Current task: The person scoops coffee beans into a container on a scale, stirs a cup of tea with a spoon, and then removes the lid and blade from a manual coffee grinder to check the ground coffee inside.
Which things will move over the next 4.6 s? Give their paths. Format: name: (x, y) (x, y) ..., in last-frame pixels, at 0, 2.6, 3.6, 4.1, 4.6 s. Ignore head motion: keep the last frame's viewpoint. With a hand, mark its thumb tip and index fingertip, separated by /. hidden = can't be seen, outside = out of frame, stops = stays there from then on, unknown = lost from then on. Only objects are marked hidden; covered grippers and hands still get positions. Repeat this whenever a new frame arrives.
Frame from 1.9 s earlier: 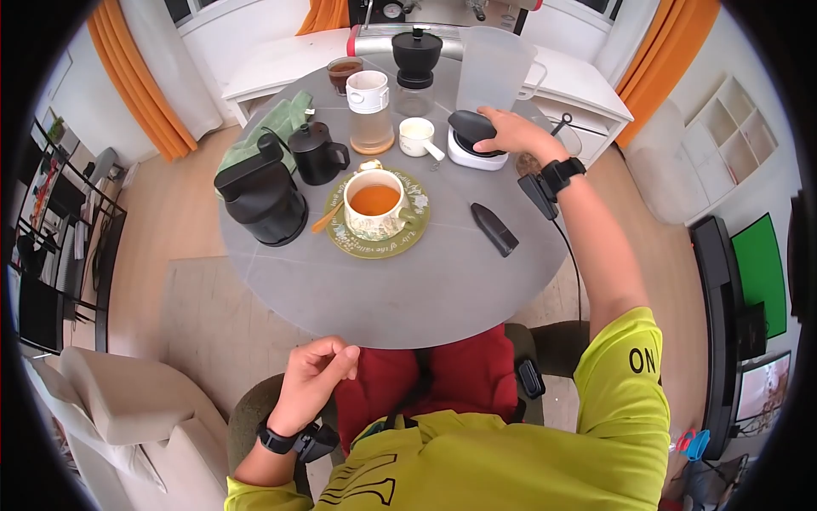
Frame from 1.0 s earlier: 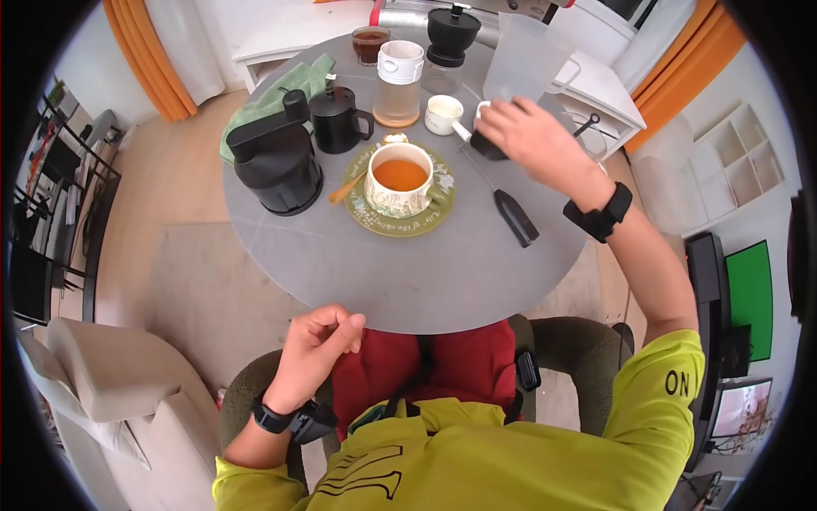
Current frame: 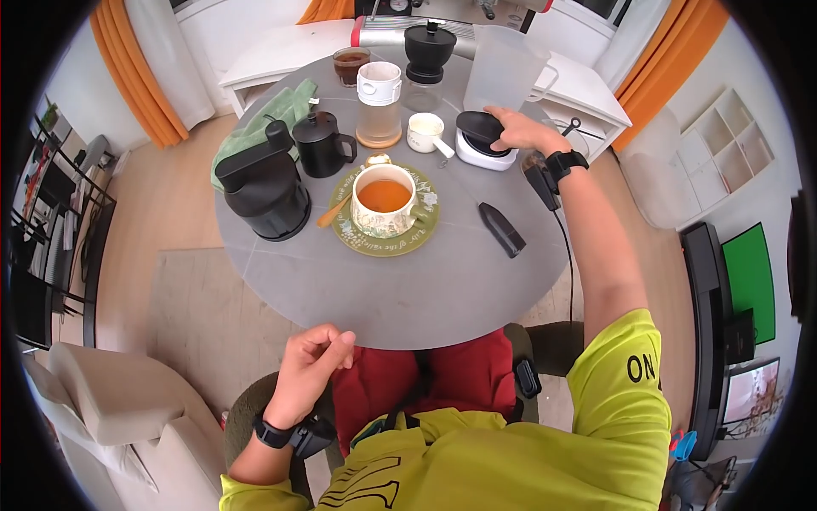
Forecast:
black coffee scoop: (568, 129) (585, 140) (518, 122) (556, 109) (573, 156)
right hand: (497, 148)/(486, 109) (617, 156)/(610, 150) (539, 113)/(538, 109) (591, 112)/(587, 109) (596, 144)/(596, 145)

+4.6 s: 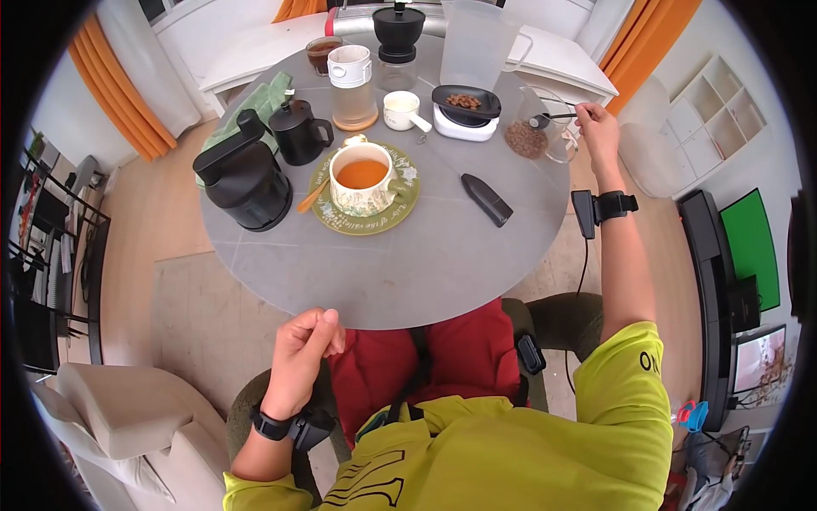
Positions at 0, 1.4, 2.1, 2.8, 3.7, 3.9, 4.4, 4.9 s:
left hand: (331, 312)/(335, 345) (344, 318)/(346, 351) (340, 315)/(341, 345) (332, 307)/(335, 340) (335, 310)/(336, 341) (332, 307)/(335, 340) (355, 321)/(358, 322) (354, 325)/(355, 333)
right hand: (577, 106)/(577, 108) (520, 117)/(527, 96) (470, 120)/(470, 81) (471, 117)/(471, 76) (528, 131)/(520, 139) (541, 179)/(528, 187) (537, 186)/(523, 190) (516, 180)/(515, 174)

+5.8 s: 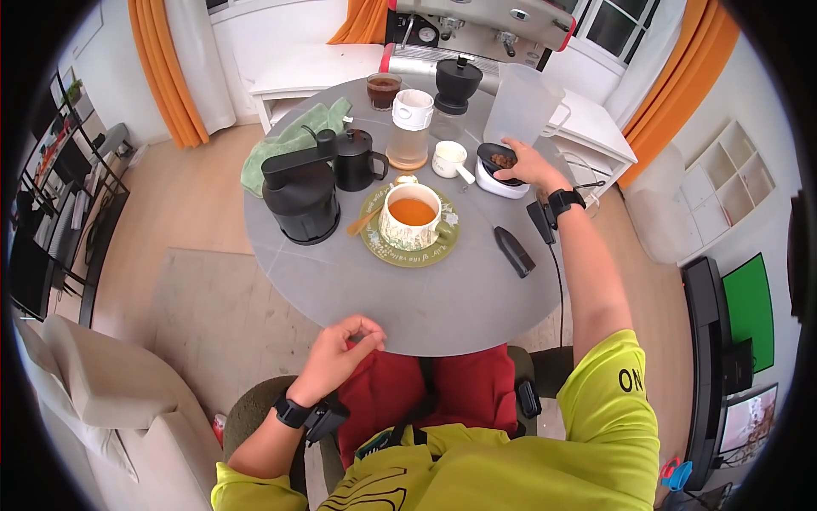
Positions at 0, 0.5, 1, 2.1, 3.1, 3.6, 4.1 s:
black oval dosing tray: (499, 158) (560, 80) (562, 81) (498, 156) (505, 161) stops
right hand: (497, 178)/(504, 140) (551, 88)/(564, 66) (570, 98)/(567, 59) (500, 174)/(500, 134) (588, 172)/(594, 174) (588, 175)/(589, 172) (614, 183)/(610, 187)

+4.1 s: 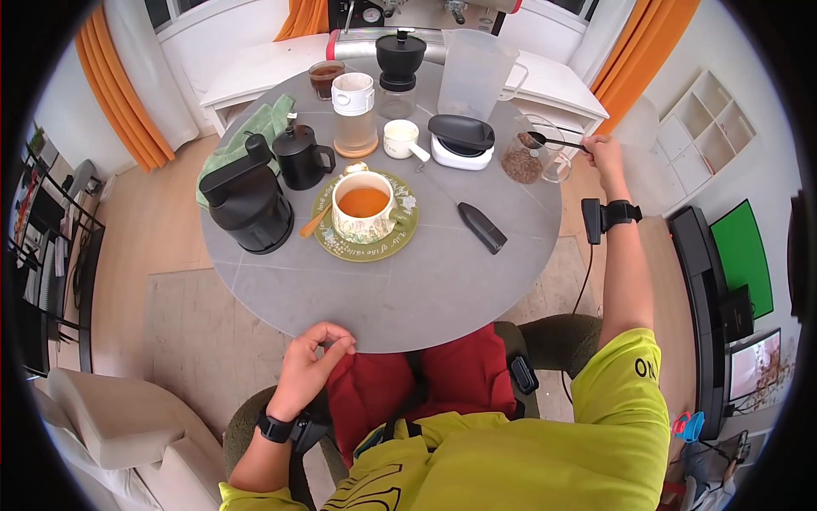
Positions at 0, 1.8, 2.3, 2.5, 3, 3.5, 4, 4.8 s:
black coffee scoop: (554, 142) (499, 110) (565, 136) (543, 142) (542, 152) stops
left hand: (347, 342)/(350, 344) (347, 341)/(348, 342) (348, 341)/(351, 343) (347, 341)/(350, 344) (348, 342)/(351, 343) (343, 334)/(349, 345) (335, 328)/(341, 354) (337, 330)/(343, 347)
right hand: (585, 141)/(581, 146) (530, 101)/(534, 102) (596, 127)/(598, 130) (575, 130)/(577, 133) (569, 157)/(558, 169) (538, 204)/(524, 217) (533, 204)/(521, 218) (472, 143)/(468, 104)

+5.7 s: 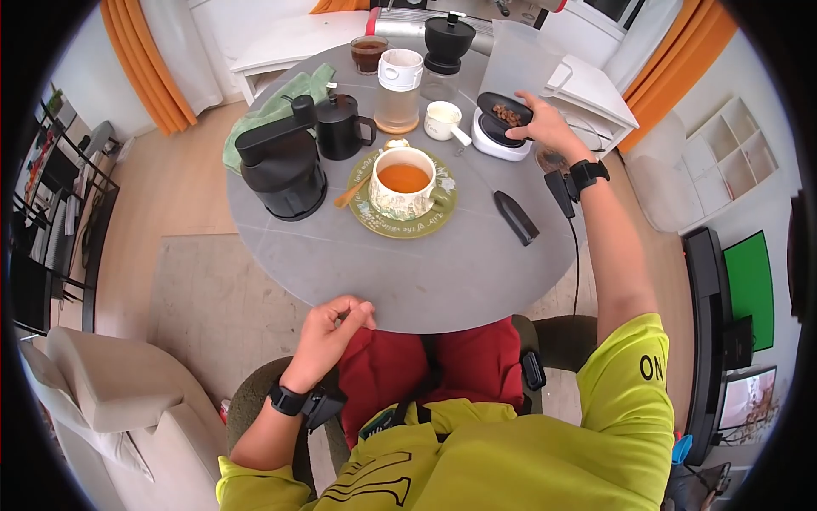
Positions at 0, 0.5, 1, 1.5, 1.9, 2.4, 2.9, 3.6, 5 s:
black oval dosing tray: (506, 111) (510, 90) (564, 39) (551, 34) (505, 108) (499, 117) (490, 86) stops
floral teacup: (402, 183) (402, 183) (402, 183) (402, 183) (402, 183) (402, 183) (402, 183) (402, 183) (412, 212)
green patterned saucer: (402, 194) (402, 194) (402, 194) (402, 194) (402, 194) (402, 194) (402, 194) (402, 194) (411, 225)
gold teaspoon: (354, 190) (354, 190) (354, 190) (354, 190) (354, 190) (354, 190) (354, 190) (354, 190) (356, 224)
left hand: (366, 307)/(369, 325) (365, 306)/(369, 323) (362, 306)/(365, 323) (364, 307)/(366, 321) (364, 306)/(367, 323) (364, 308)/(369, 321) (363, 306)/(369, 321) (361, 221)/(355, 214) (384, 262)/(377, 244)
right hand: (511, 137)/(517, 95) (516, 114)/(523, 72) (572, 50)/(577, 24) (555, 52)/(569, 20) (512, 128)/(520, 89) (505, 140)/(516, 103) (536, 184)/(528, 186) (565, 222)/(550, 227) (549, 200)/(536, 207)

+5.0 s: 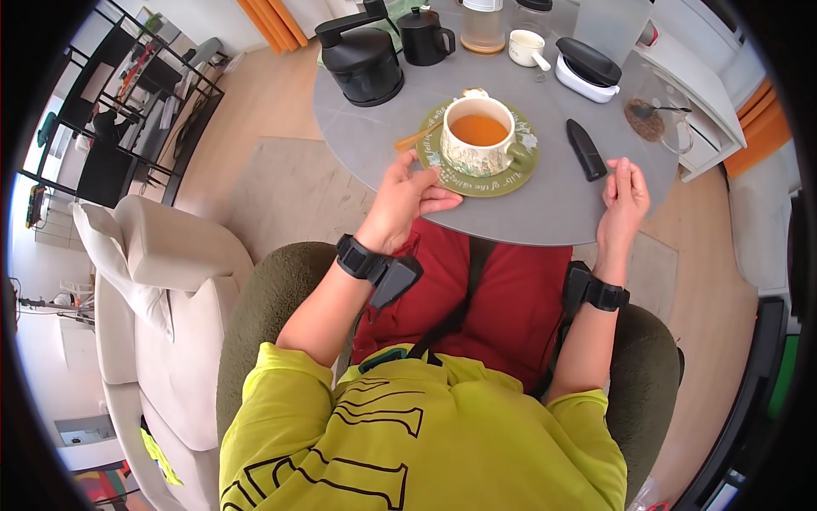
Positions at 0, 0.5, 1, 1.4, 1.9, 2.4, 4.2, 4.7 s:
gold teaspoon: (421, 133) (420, 127) (430, 128) (433, 105) (430, 87) (429, 77) (425, 60) (447, 62)
left hand: (438, 173)/(439, 159) (439, 166)/(440, 152) (410, 134)/(410, 133) (407, 115)/(411, 111) (386, 90)/(391, 85) (383, 78)/(391, 75) (391, 46)/(392, 43) (413, 47)/(414, 46)
right hand: (624, 165)/(609, 168) (615, 137)/(600, 143) (622, 137)/(607, 139) (625, 134)/(610, 136) (622, 120)/(607, 130) (660, 120)/(646, 138) unknown

